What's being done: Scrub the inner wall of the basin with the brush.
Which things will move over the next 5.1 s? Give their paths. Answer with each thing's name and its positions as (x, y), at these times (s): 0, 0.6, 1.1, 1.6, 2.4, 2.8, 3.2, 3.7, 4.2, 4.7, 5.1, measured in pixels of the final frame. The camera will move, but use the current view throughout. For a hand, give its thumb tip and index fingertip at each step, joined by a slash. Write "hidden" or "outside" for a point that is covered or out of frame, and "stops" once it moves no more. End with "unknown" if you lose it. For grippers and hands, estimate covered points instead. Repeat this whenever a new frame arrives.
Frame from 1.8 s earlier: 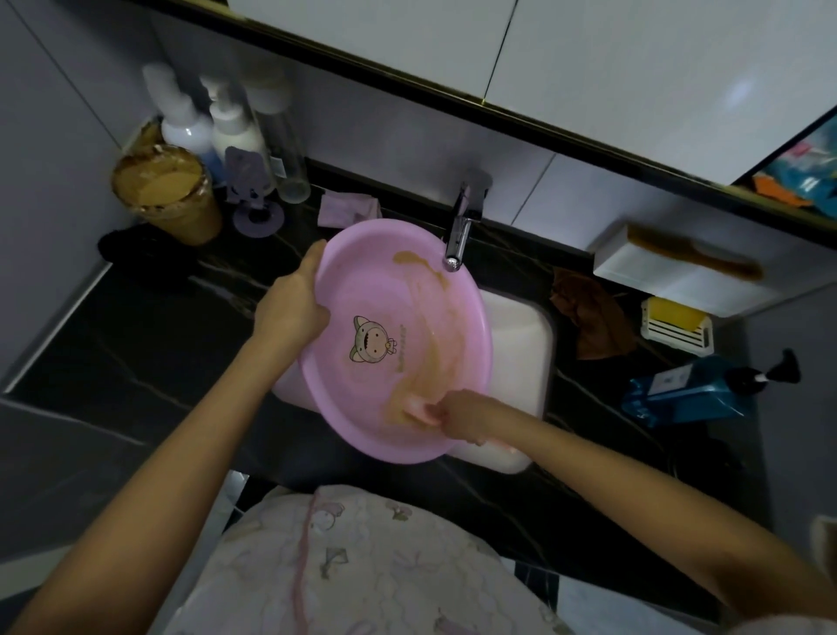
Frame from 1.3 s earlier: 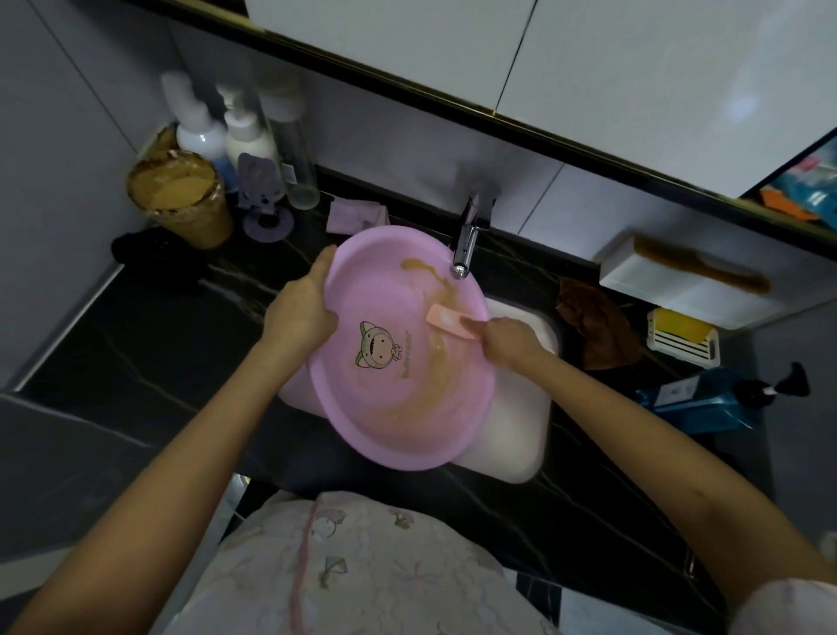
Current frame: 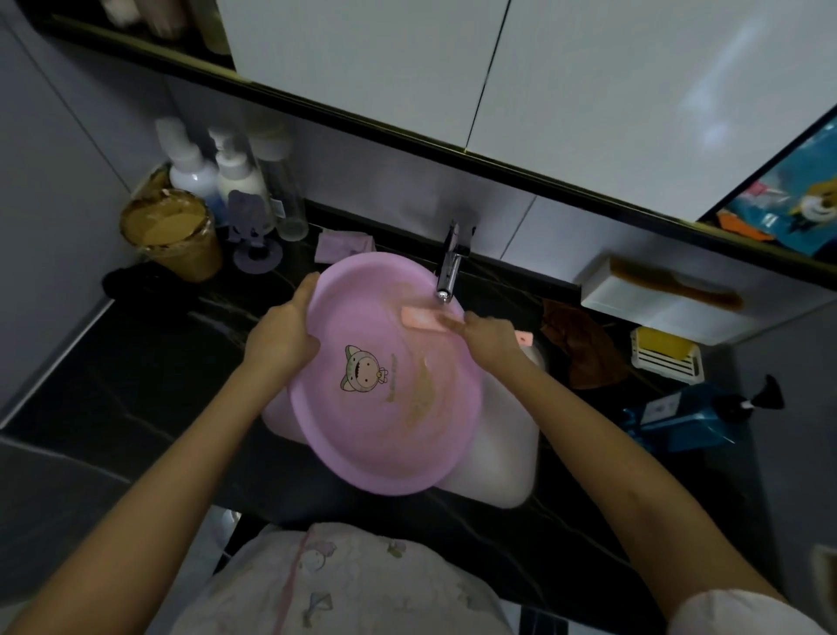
peach-pink handled scrub brush: (460, 326) (462, 313) (468, 341) (464, 335) (457, 422) (458, 425) (423, 444) (443, 425) (427, 386) (395, 371) (410, 365)
left hand: (311, 334)/(317, 269) (313, 337)/(321, 273) (317, 337)/(319, 273) (317, 334)/(319, 273) (312, 337)/(312, 277) (313, 339)/(315, 279) (314, 339)/(314, 281) (311, 342)/(311, 285) (306, 346)/(300, 289) (301, 354)/(298, 298) (299, 367)/(291, 313)
right hand: (458, 335)/(439, 309) (470, 328)/(444, 292) (466, 342)/(453, 324) (459, 346)/(450, 323) (455, 428)/(449, 414) (453, 422)/(460, 421) (417, 436)/(417, 443) (432, 412)/(435, 419) (427, 389)/(429, 370) (393, 381)/(392, 350) (407, 375)/(407, 347)

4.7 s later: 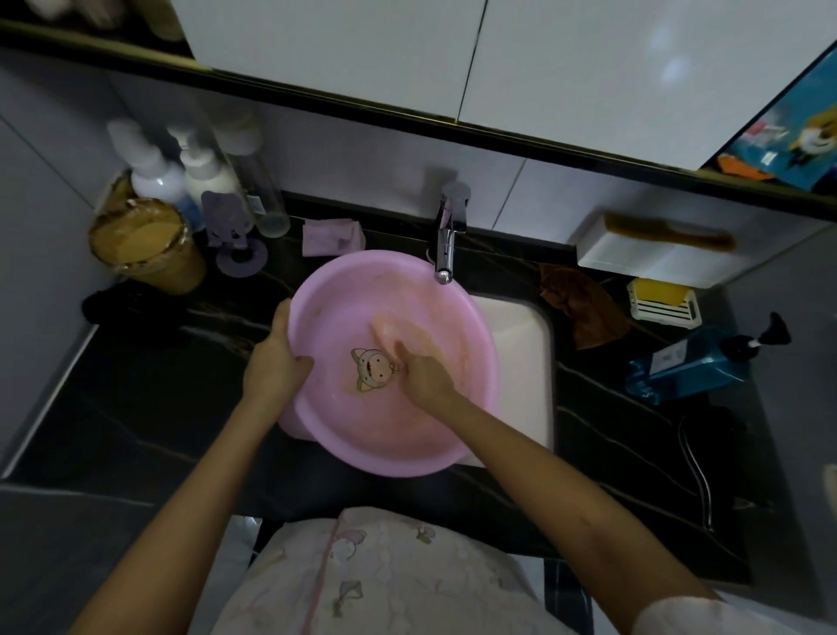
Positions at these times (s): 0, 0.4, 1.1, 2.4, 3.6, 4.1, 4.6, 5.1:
pink plastic basin with cartoon print: (391, 363) (385, 364) (386, 365) (310, 356) (331, 334) (336, 330) stops
peach-pink handled scrub brush: (404, 357) (417, 349) (490, 394) (429, 303) (405, 386) (413, 391) (395, 400) (428, 327)
left hand: (309, 355)/(296, 298) (310, 368)/(291, 314) (296, 356)/(276, 359) (169, 276)/(191, 293) (258, 321)/(253, 315) (256, 331)/(263, 332) (257, 330)/(265, 327) (257, 328)/(262, 321)
right hand: (404, 367)/(398, 336) (417, 359)/(412, 331) (472, 394)/(488, 383) (432, 311)/(432, 267) (403, 383)/(393, 381) (418, 387)/(407, 382) (397, 398)/(386, 395) (438, 335)/(417, 315)

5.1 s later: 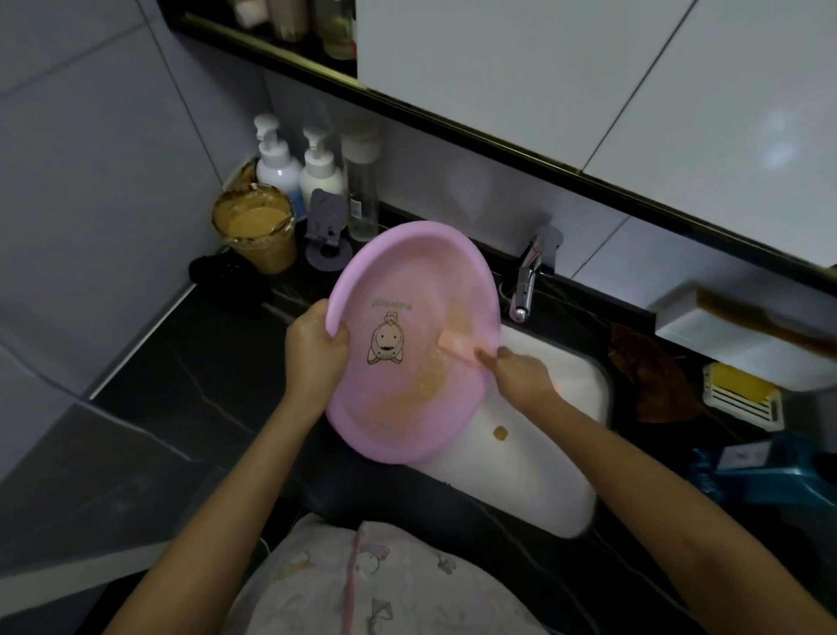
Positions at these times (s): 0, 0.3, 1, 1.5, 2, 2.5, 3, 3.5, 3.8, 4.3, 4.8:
peach-pink handled scrub brush: (488, 359) (498, 342) (456, 414) (439, 438) (410, 435) (467, 417) (483, 384) (432, 448) (488, 399) (506, 356) (440, 440)
left hand: (339, 322)/(345, 316) (341, 322)/(348, 318) (342, 325)/(349, 328) (330, 330)/(336, 333) (332, 333)/(338, 337) (332, 346)/(339, 345) (335, 352)/(343, 347) (342, 340)/(350, 340) (342, 340)/(351, 344) (341, 338)/(351, 336) (340, 340)/(346, 340)
right hand: (497, 370)/(479, 344) (493, 353)/(485, 332) (456, 410)/(453, 412) (441, 432)/(431, 428) (419, 438)/(405, 425) (467, 416)/(456, 410) (486, 382)/(480, 375) (437, 446)/(418, 440) (489, 390)/(485, 388) (497, 358)/(494, 345) (450, 440)/(431, 428)

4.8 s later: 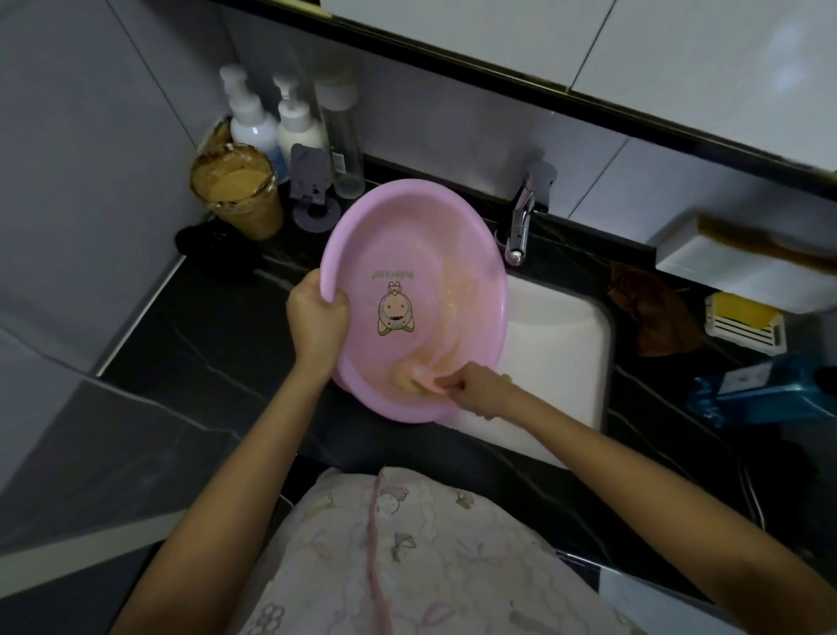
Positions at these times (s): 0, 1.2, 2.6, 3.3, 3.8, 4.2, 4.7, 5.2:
pink plastic basin with cartoon print: (413, 300) (435, 327) (440, 328) stops
peach-pink handled scrub brush: (445, 389) (386, 362) (379, 379) (372, 357) (400, 389) (416, 394) (505, 396) (483, 403)
left hand: (335, 297)/(341, 296) (327, 298)/(353, 315) (338, 308)/(352, 322) (341, 306)/(356, 317) (341, 306)/(358, 315) (342, 305)/(357, 316) (350, 311)/(351, 325) (360, 314)/(357, 322)
right hand: (454, 388)/(435, 379) (381, 348)/(373, 359) (371, 374)/(371, 381) (364, 347)/(363, 358) (381, 379)/(381, 398) (401, 389)/(400, 401) (508, 395)/(500, 385) (482, 414)/(479, 401)

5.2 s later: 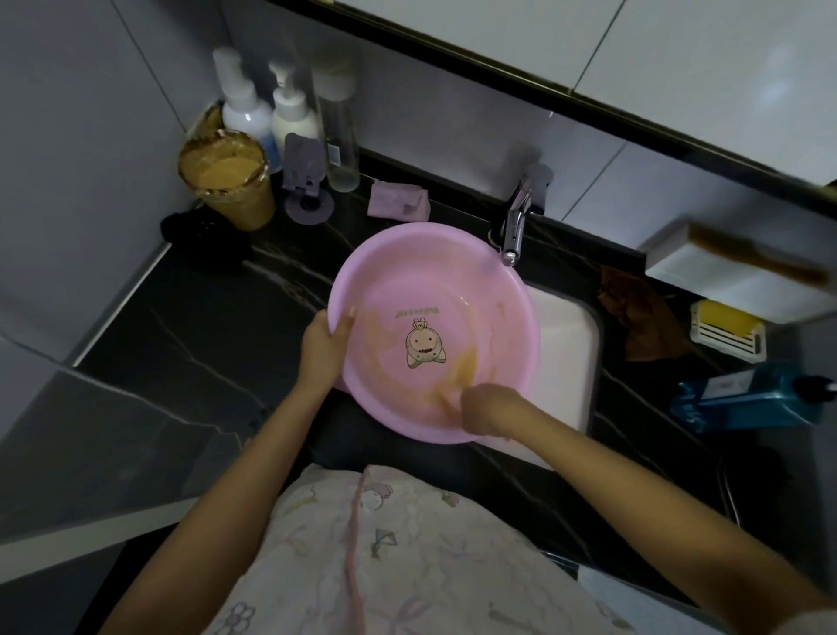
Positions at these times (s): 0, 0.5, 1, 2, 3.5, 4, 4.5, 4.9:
peach-pink handled scrub brush: (472, 403) (518, 300) (467, 348) (403, 363) (522, 285) (530, 372) (496, 415) (526, 343)
left hand: (352, 310)/(348, 318) (365, 319)/(351, 307) (365, 318)/(353, 307) (352, 311)/(347, 317) (365, 331)/(342, 320) (366, 330)/(346, 320) (355, 334)/(346, 320) (357, 334)/(349, 321)
right hand: (472, 414)/(469, 401) (513, 306)/(512, 293) (467, 344)/(476, 322) (407, 363)/(392, 343) (526, 294)/(508, 274) (523, 370)/(533, 361) (494, 408)/(500, 411) (530, 360)/(528, 345)

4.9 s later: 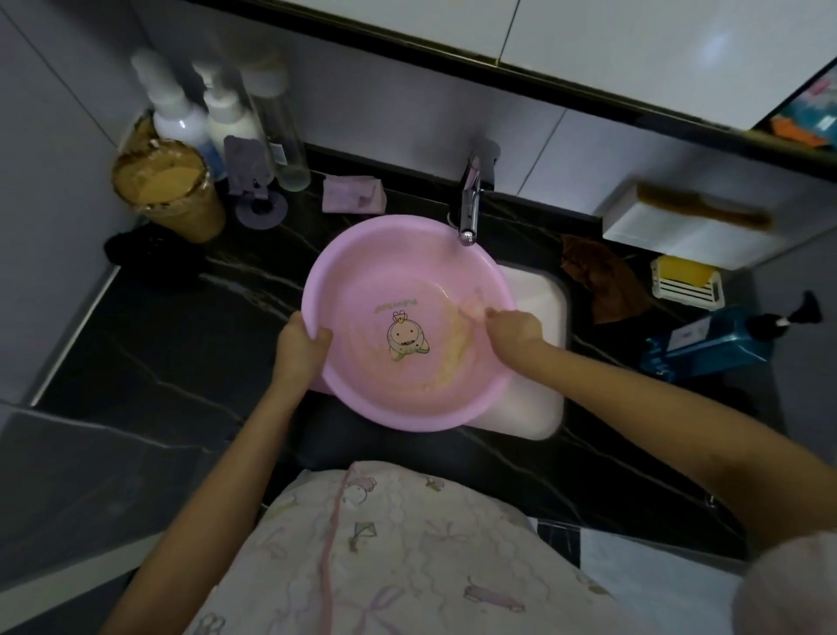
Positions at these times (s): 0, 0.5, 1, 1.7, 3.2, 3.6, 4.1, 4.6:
pink plastic basin with cartoon print: (408, 322) (411, 325) (385, 311) (367, 282) (379, 284) (376, 285) stops
peach-pink handled scrub brush: (496, 319) (431, 395) (466, 313) (370, 380) (450, 299) (456, 292) (395, 381) (431, 326)
left hand: (325, 332)/(316, 320) (330, 328)/(314, 320) (313, 297)/(313, 259) (292, 259)/(307, 224) (312, 243)/(330, 214) (306, 243)/(325, 213) (308, 242)/(326, 211) (293, 253)/(315, 215)
right hand: (501, 335)/(498, 321) (424, 389)/(429, 399) (469, 312)/(452, 294) (363, 377)/(346, 365) (441, 307)/(454, 298) (455, 300)/(461, 279) (390, 382)/(367, 379) (432, 328)/(423, 308)

